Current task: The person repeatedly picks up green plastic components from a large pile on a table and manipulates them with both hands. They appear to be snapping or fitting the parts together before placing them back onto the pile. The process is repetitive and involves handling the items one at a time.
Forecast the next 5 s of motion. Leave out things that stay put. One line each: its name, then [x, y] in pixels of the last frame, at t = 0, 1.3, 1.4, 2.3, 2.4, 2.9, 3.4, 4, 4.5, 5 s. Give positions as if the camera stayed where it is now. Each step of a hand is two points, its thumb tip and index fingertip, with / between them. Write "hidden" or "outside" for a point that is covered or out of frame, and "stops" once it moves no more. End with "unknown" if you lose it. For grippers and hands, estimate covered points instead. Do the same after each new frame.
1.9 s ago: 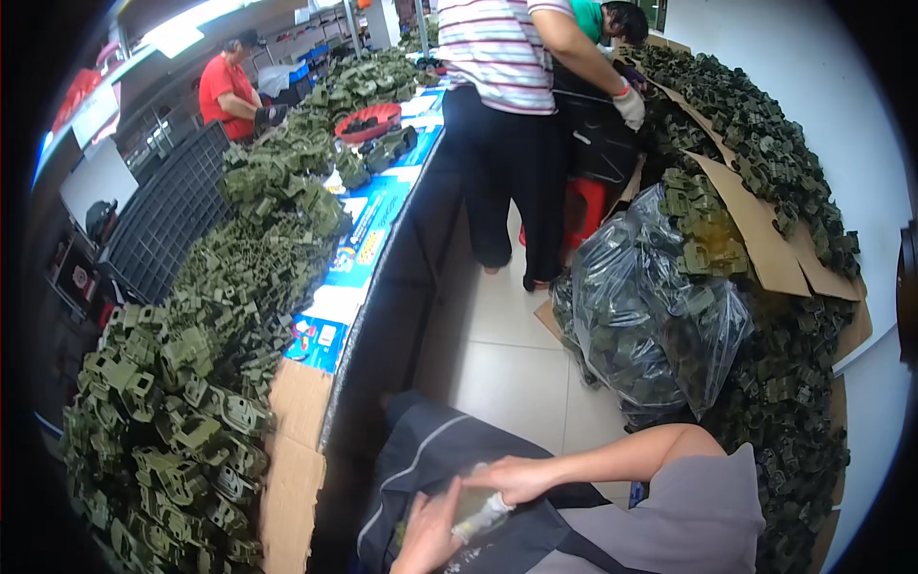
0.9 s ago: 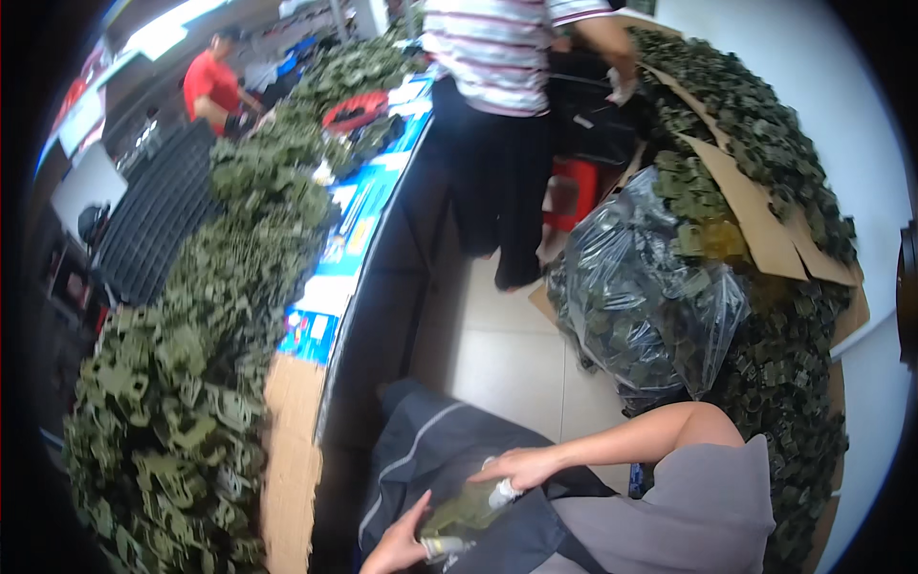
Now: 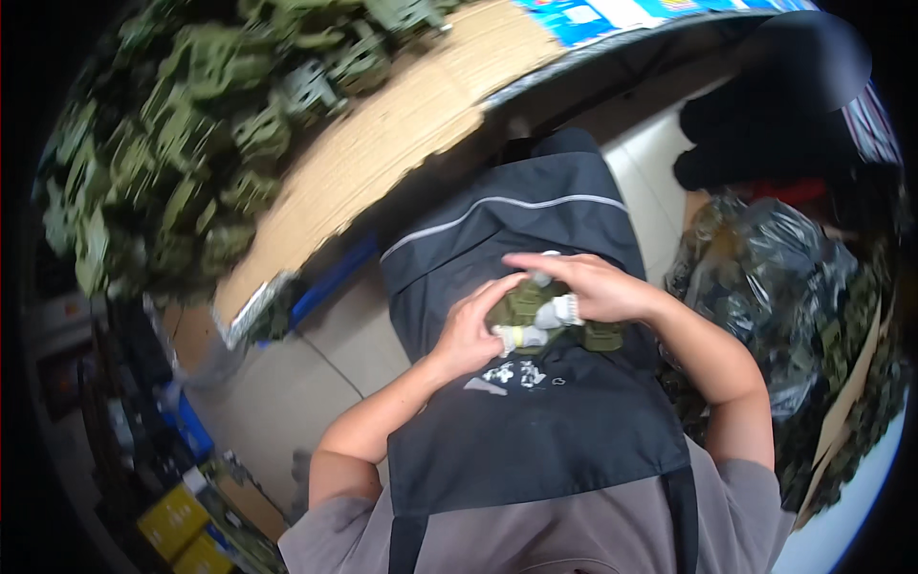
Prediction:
green plastic toy vehicle body: [545, 309] [551, 259] [567, 225] [538, 98] [548, 103] [636, 235] [635, 164] hidden hidden hidden
left hand: [510, 330]/[516, 277] [556, 303]/[538, 179] [549, 306]/[477, 131] [496, 205]/[446, 35] [483, 205]/[370, 53] [559, 261]/[529, 127] [546, 251]/[480, 90] [378, 292]/[348, 245] [414, 260]/[377, 219] [375, 258]/[276, 219]
right hand: [544, 313]/[511, 260] [555, 320]/[557, 207] [562, 264]/[569, 167] [585, 148]/[590, 56] [608, 146]/[623, 62] [683, 296]/[721, 223] [679, 229]/[699, 156] outside unknown

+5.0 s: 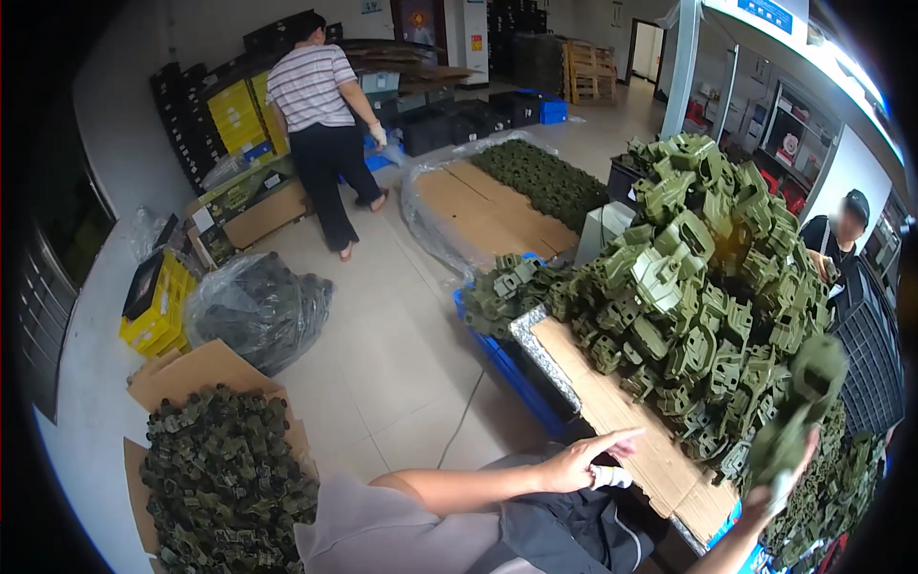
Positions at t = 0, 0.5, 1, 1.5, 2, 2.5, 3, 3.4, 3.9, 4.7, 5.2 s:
green plastic body half-shell: [798, 409] [662, 487] [642, 520] [664, 507] [610, 440] [591, 462] [615, 491] [632, 512] [635, 538] [635, 541] [622, 496]
green plastic mating half-shell: hidden hidden hidden [691, 489] [708, 519] [682, 478] [689, 488] stops
small green plastic insert: hidden hidden hidden hidden hidden hidden hidden [688, 523] [673, 553] [670, 556] hidden
left hand: [607, 483]/[638, 428] [597, 523]/[651, 464] [620, 482]/[654, 421] [621, 537]/[667, 464] [593, 454]/[621, 433] [594, 451]/[605, 452] [629, 461]/[626, 483] [669, 492]/[663, 501] [647, 546]/[657, 534] [630, 557]/[658, 538] [657, 477]/[655, 490]
right hand: [788, 473]/[810, 426] [688, 528]/[738, 501] [644, 546]/[667, 510] [643, 542]/[683, 517] [685, 553]/[715, 528] [688, 514]/[706, 491] [730, 491]/[750, 480] [662, 538]/[677, 533] outside/[669, 567] outside/[667, 562] [702, 525]/[715, 506]

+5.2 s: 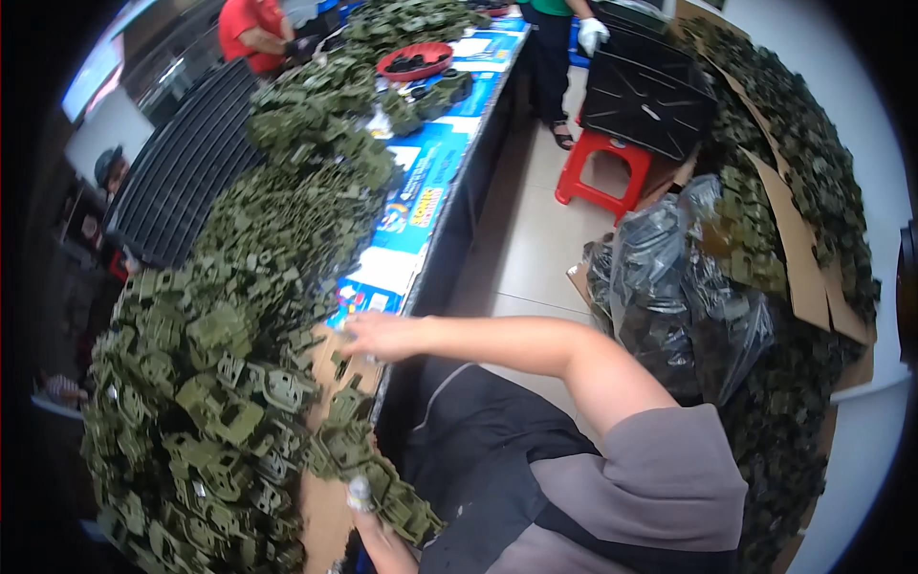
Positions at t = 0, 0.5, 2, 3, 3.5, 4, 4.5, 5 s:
green plastic body half-shell: [384, 488] [396, 491] [472, 484] [353, 527] [350, 503] [379, 483] [476, 475] [478, 477]
green plastic mating half-shell: [337, 428] [337, 428] [337, 428] [345, 450] [366, 491] [379, 474] hidden hidden
left hand: [347, 470]/[362, 449] [365, 485]/[374, 458] [449, 472]/[460, 463] [343, 538]/[333, 521] [379, 495]/[335, 499] [364, 543]/outside [483, 494]/[460, 458] [484, 495]/[465, 459]
right hand: [371, 353]/[345, 354] [331, 373]/[317, 374] [514, 479]/[496, 492] [383, 433]/[364, 421] [417, 505]/[386, 482] [428, 468]/[386, 435] [498, 472]/[466, 466] [501, 477]/[472, 469]

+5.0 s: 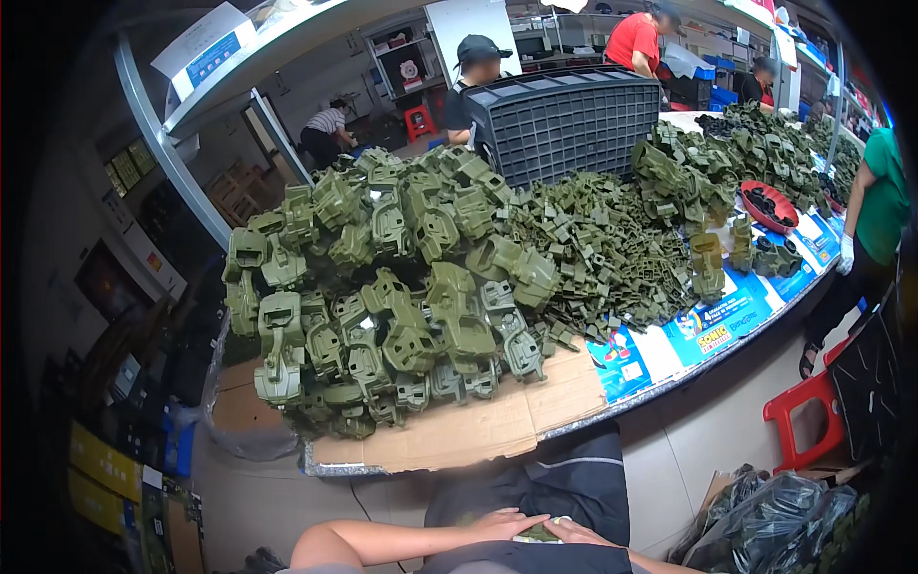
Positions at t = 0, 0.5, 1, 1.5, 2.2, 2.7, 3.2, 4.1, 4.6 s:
green plastic body half-shell: [539, 532] [548, 521] [542, 520] [544, 516] [525, 524] [532, 506] [544, 503] [567, 498] [754, 234]
green plastic mating half-shell: hidden hidden hidden hidden [538, 524] [545, 506] [561, 501] [569, 482] [756, 227]
left hand: [524, 545]/[548, 513] [534, 533]/[552, 509] [536, 533]/[550, 505] [532, 529]/[553, 489] [506, 544]/[514, 509] [526, 530]/[523, 476] [543, 521]/[555, 472] [521, 521]/[521, 467] [480, 420]/[466, 370]
right hand: [551, 549]/[544, 524] [563, 536]/[547, 516] [558, 534]/[544, 514] [555, 522]/[548, 505] [522, 540]/[516, 498] [548, 509]/[537, 466] [563, 518]/[556, 463] [609, 516]/[616, 479] [776, 263]/[789, 247]

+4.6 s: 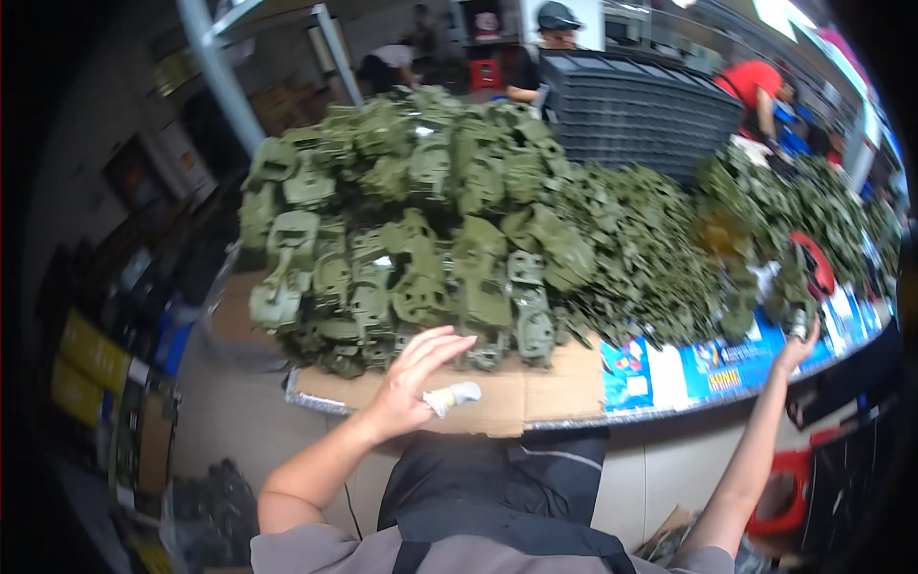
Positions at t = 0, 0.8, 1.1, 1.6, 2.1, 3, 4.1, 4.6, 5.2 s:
green plastic body half-shell: [787, 287] [789, 274] [710, 378] [792, 271] hidden hidden hidden hidden hidden
green plastic mating half-shell: [792, 281] [795, 271] [719, 367] [796, 266] hidden hidden hidden hidden hidden
green plastic body half-shell: hidden hidden hidden hidden hidden [447, 388] [453, 436] [484, 446] [492, 461]
green plastic mating half-shell: hidden hidden hidden hidden hidden [481, 413] [597, 378] stops
small green plastic insert: hidden hidden hidden hidden hidden hidden hidden [545, 408] [544, 428]
left hand: [469, 398]/[469, 342] [502, 185]/[538, 126] [658, 348]/[730, 345] [569, 260]/[610, 207] [226, 169]/[211, 138] [432, 421]/[435, 376] [434, 417]/[468, 408] [492, 436]/[512, 412] [506, 468]/[527, 430]
right hand: [800, 324]/[816, 313] [785, 301]/[809, 289] [717, 421]/[752, 374] [801, 267]/[817, 260] [767, 269]/[771, 248] [501, 448]/[505, 381] [664, 338]/[673, 319] [568, 434]/[557, 417] [569, 455]/[549, 436]

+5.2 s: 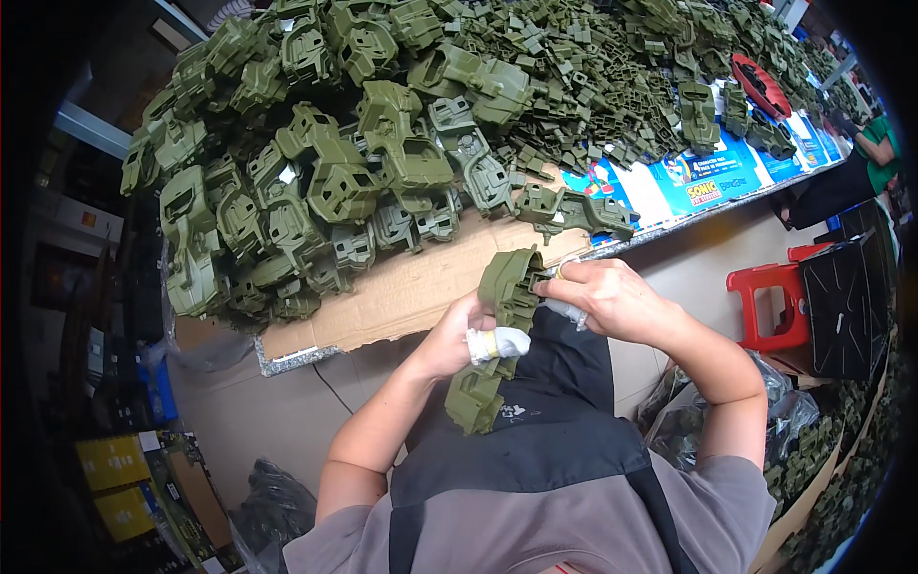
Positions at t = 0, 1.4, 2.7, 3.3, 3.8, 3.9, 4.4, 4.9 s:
green plastic body half-shell: [495, 339] [485, 357] [505, 397] [545, 360] [585, 365] [587, 359] [491, 226] [478, 223]
green plastic mating half-shell: [574, 212] [574, 212] [574, 212] [574, 212] [574, 212] [574, 212] [571, 215] [529, 212]
small green plastic insert: hidden [562, 291] [522, 436] hidden hidden hidden hidden hidden
left hand: [515, 342]/[520, 290] [463, 326]/[504, 333] [501, 371]/[511, 366] [566, 393]/[541, 307] [587, 402]/[581, 318] [591, 399]/[586, 307] [490, 242]/[512, 218] [505, 268]/[473, 195]
right hand: [577, 305]/[548, 289] [596, 311]/[579, 293] [557, 438]/[524, 435] [581, 335]/[586, 293] [611, 346]/[615, 336] [617, 344]/[618, 328] [630, 261]/[605, 211] [535, 291]/[572, 225]

